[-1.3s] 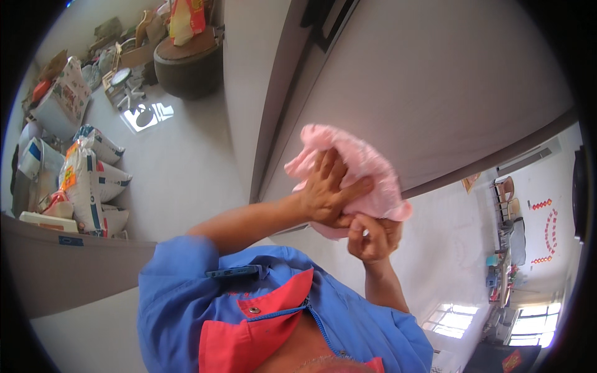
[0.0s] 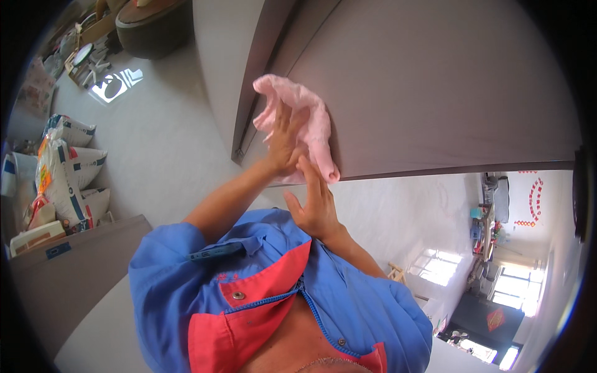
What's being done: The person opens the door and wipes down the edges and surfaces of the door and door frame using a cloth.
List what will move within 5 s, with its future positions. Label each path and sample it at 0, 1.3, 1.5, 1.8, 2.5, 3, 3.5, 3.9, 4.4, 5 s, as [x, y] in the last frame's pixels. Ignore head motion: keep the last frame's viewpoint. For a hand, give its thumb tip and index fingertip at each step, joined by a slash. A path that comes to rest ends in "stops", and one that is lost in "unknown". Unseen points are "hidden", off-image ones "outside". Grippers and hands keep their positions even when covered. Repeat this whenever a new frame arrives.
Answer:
pink cloth: [298, 126] [348, 132] [334, 140] [309, 150] [393, 77] [461, 67] [506, 68] [545, 75] [497, 27] hidden
left hand: [307, 142]/[304, 104] [365, 174]/[377, 140] [353, 174]/[355, 140] [334, 167]/[320, 136] [415, 146]/[424, 77] [487, 144]/[513, 65] unknown
right hand: [287, 192]/[304, 152] [341, 195]/[373, 180] [349, 183]/[374, 172] [342, 174]/[353, 163] [415, 157]/[443, 133] [468, 160]/[503, 142] unknown

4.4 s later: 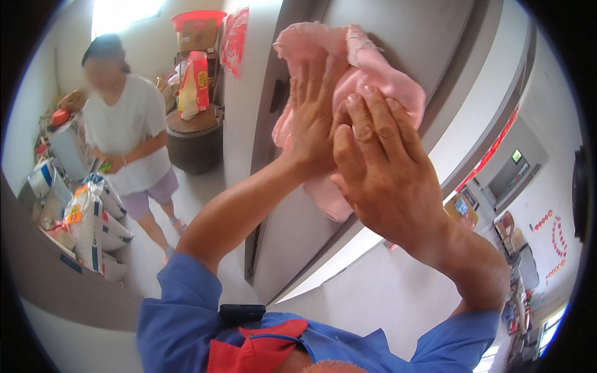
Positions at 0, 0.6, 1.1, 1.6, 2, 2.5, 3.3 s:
pink cloth: [347, 103] outside [427, 12] [371, 99] [287, 257] [284, 275] [280, 289]
left hand: [355, 103]/[344, 55] outside unknown
right hand: [341, 168]/[345, 122] [349, 20]/[368, 10] [464, 27]/outside unknown

